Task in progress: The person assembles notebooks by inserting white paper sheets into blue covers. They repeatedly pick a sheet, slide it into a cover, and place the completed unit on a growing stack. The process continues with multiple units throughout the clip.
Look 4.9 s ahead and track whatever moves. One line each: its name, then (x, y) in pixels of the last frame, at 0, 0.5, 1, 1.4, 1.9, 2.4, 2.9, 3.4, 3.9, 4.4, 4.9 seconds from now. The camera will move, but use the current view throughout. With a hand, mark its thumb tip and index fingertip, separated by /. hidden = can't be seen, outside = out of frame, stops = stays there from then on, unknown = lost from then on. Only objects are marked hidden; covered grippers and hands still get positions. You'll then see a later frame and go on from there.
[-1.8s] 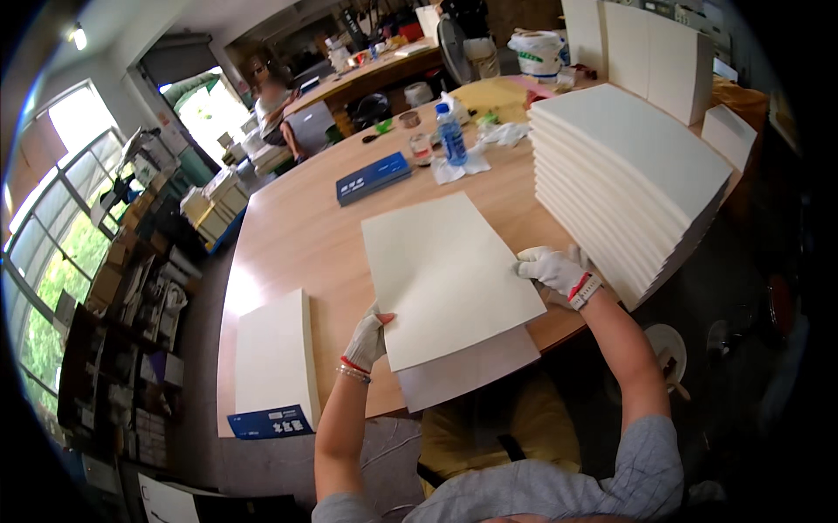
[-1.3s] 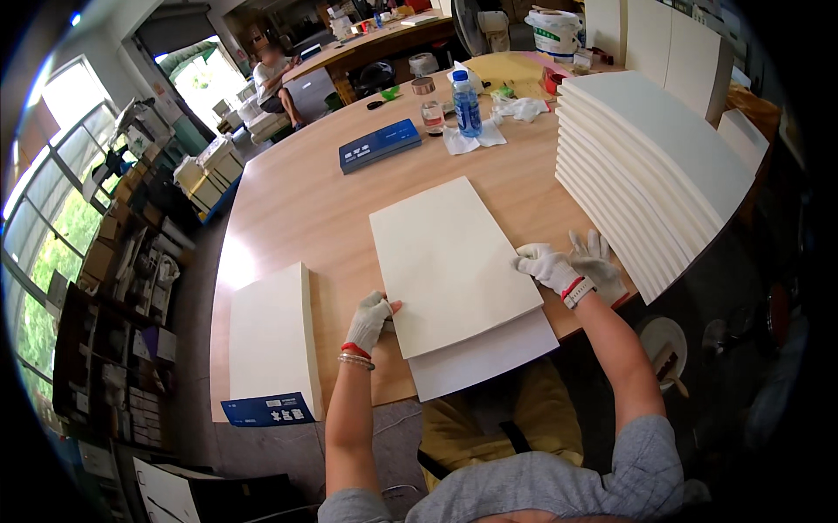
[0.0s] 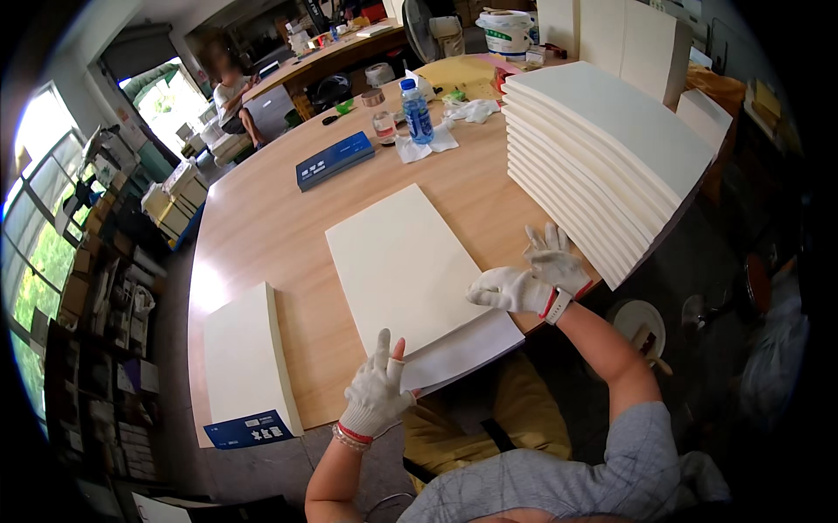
white paper pad with blue header strip: (407, 271) (409, 269) (402, 268) (409, 258) (414, 256) (410, 259) (377, 273) (232, 361) (241, 372) (239, 363) (239, 363)
loose white work glove with red cuff: (557, 259) (557, 259) (557, 259) (423, 357) (403, 362) (564, 265) stops
left hand: (413, 394)/(402, 341) (379, 343)/(369, 343) (382, 345)/(439, 307) (395, 339)/(453, 305) (394, 328)/(448, 310) (415, 351)/(411, 336) (385, 329)/(387, 347) (235, 422)/(217, 436) (241, 429)/(230, 444) (484, 260)/(490, 241) (622, 168)/(622, 141)
right hand: (473, 300)/(471, 294) (463, 300)/(475, 293) (476, 281)/(484, 259) (413, 377)/(392, 356) (388, 381)/(386, 367) (465, 266)/(477, 257) (427, 236)/(422, 239) (270, 336)/(278, 323) (272, 351)/(291, 337) (509, 253)/(504, 252) (497, 257)/(498, 261)

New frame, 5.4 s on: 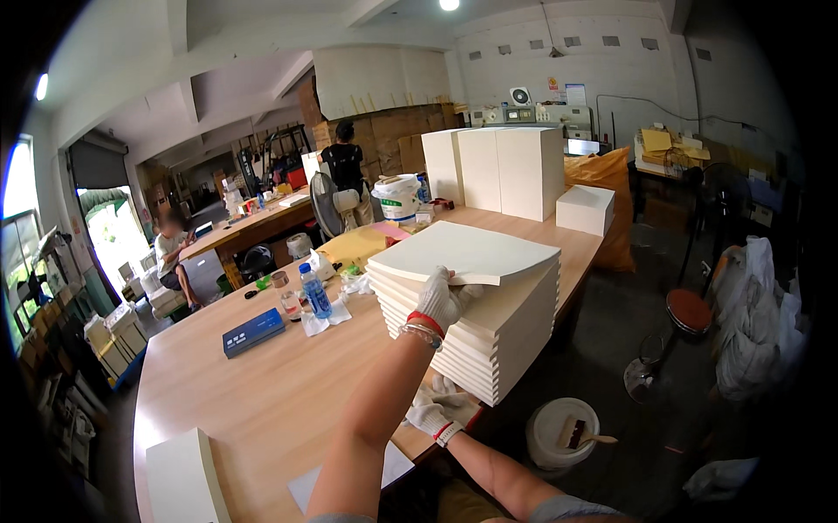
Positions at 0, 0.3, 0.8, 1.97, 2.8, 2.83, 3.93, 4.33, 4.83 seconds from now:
white paper pad with blue header strip: (465, 252) (436, 287) (326, 425) (320, 421) stops
left hand: (445, 266)/(455, 270) (368, 313)/(377, 306) (282, 454)/(284, 449) (319, 509)/(292, 488) (335, 517)/(321, 493) (334, 516)/(321, 495) (329, 500)/(324, 497) (303, 483)/(296, 484) (306, 471)/(314, 435)
right hand: (396, 401)/(396, 402) (420, 391)/(408, 386) (371, 412)/(376, 410) (369, 416)/(380, 413) (373, 430)/(382, 432) (373, 430)/(382, 432) (375, 431)/(377, 431) (369, 443)/(380, 438) (372, 433)/(378, 415)

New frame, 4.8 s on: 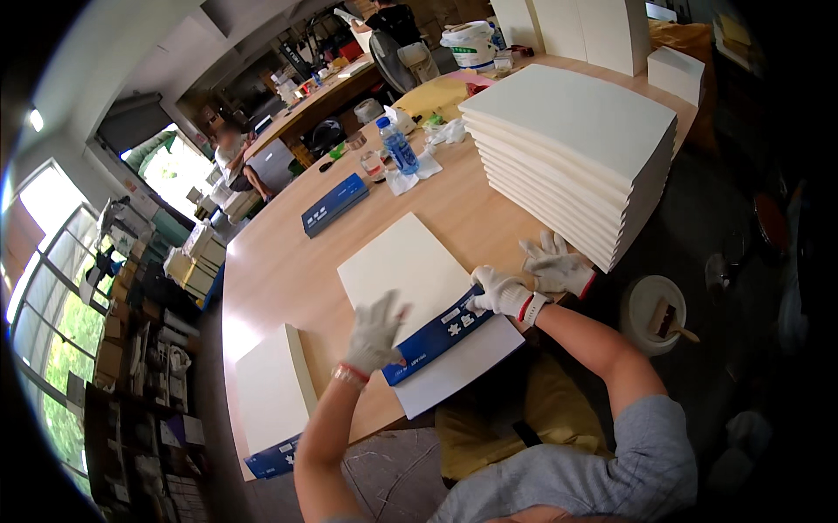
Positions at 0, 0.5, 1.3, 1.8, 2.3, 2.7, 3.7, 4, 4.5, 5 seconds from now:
white paper pad with blue header strip: (412, 290) (400, 288) (406, 286) (400, 294) (269, 375) (270, 411) (267, 399) stops
white paper pad with blue header strip: (576, 115) (576, 115) (576, 115) (576, 115) (576, 115) (576, 115) (576, 115) (576, 115) (563, 105) (454, 234)
loose white work glove with red cuff: (557, 265) (454, 348) (553, 258) stops
left hand: (399, 358)/(407, 315) (409, 353)/(454, 324) (409, 356)/(442, 324) (409, 351)/(414, 367) (288, 442)/(269, 444) (284, 464)/(271, 479) (484, 295)/(492, 279) (572, 156)/(585, 174) (552, 126)/(560, 126) (394, 288)/(399, 265)
right hand: (469, 305)/(475, 282) (441, 362)/(425, 351) (492, 273)/(488, 257) (443, 264)/(441, 274) (322, 345)/(325, 334) (296, 391)/(308, 369) (497, 272)/(486, 261) (531, 270)/(526, 274) (527, 271)/(519, 268) (522, 232)/(512, 228)

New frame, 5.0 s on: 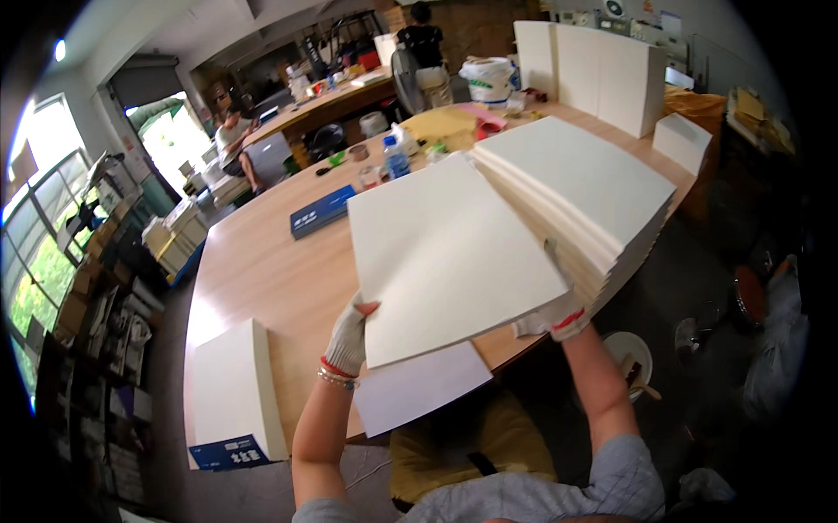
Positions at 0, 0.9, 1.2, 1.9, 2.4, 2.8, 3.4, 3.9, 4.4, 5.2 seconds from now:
white paper pad with blue header strip: (445, 261) (393, 317) (392, 317) (388, 314) (390, 311) (388, 312) (392, 304) (387, 298) (387, 309) (260, 360)
loose white work glove with red cuff: (539, 302) (539, 302) (539, 302) (539, 302) (539, 302) (539, 302) (528, 310) (375, 406) (540, 304) (540, 304)
left hand: (379, 303)/(387, 282) (364, 406)/(344, 386) (371, 416)/(354, 394) (385, 422)/(364, 381) (366, 391)/(362, 380) (365, 378)/(354, 376) (373, 372)/(433, 344) (382, 364)/(428, 348) (382, 374)/(397, 354) (265, 431)/(253, 424)
right hand: (514, 273)/(503, 266) (447, 309)/(460, 311) (448, 307)/(464, 310) (446, 319)/(449, 312) (448, 342)/(451, 338) (441, 340)/(453, 330) (509, 304)/(505, 304) (370, 408)/(373, 402) (451, 311)/(458, 300) (320, 330)/(319, 323)

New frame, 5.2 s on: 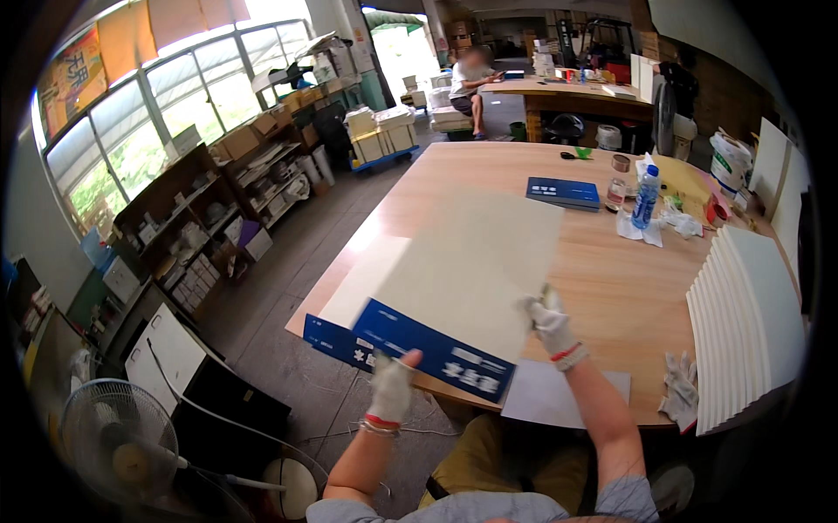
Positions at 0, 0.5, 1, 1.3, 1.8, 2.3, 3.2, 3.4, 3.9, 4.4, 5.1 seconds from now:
white paper pad with blue header strip: (465, 288) (387, 299) (394, 287) stops
white paper pad with blue header strip: (762, 294) (762, 294) (762, 294) (762, 294) (762, 294) (768, 297) (581, 317) (566, 326) (568, 327) (568, 325) (569, 317)
left hand: (413, 349)/(401, 336) (332, 343)/(311, 341) (340, 326)/(310, 322) (635, 334)/(645, 324) (759, 320)/(766, 355) (775, 310)/(774, 344) (549, 316)/(558, 302) (526, 323)/(526, 318) (506, 385)/(506, 357) (502, 397)/(505, 367) (523, 378)/(528, 365)
right hand: (527, 295)/(527, 288) (421, 301)/(444, 294) (525, 316)/(521, 309) (648, 364)/(650, 355) (650, 369)/(651, 362) (652, 369)/(650, 364) (652, 341)/(644, 344) (620, 343)/(620, 347) (621, 348)/(624, 350) (620, 351)/(628, 358) (618, 374)/(611, 375)

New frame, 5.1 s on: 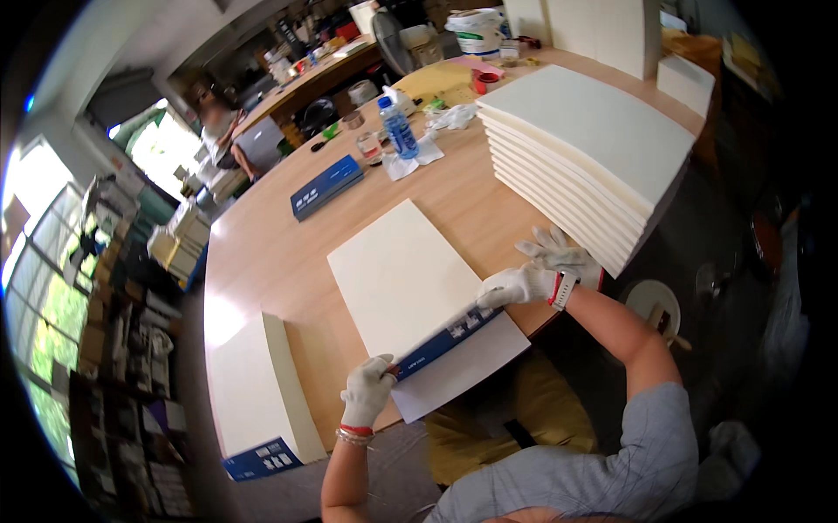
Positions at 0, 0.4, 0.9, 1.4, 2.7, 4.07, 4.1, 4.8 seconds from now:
white paper pad with blue header strip: (409, 284) (409, 285) (411, 279) (406, 268) (293, 358) (246, 394) stops
loose white work glove with red cuff: (560, 256) (560, 256) (542, 279) (401, 392) (560, 264) stops
left hand: (401, 377)/(396, 364) (393, 357)/(377, 341) (401, 353)/(459, 315) (405, 351)/(458, 319) (314, 423)/(305, 416) (455, 333)/(459, 313) (453, 334)/(458, 314) (587, 136)/(599, 159)
right hand: (477, 308)/(478, 307) (468, 308)/(480, 291) (523, 284)/(514, 278) (396, 398)/(398, 394) (357, 301)/(355, 294) (478, 405)/(481, 392) (478, 406)/(481, 393) (546, 389)/(538, 375)

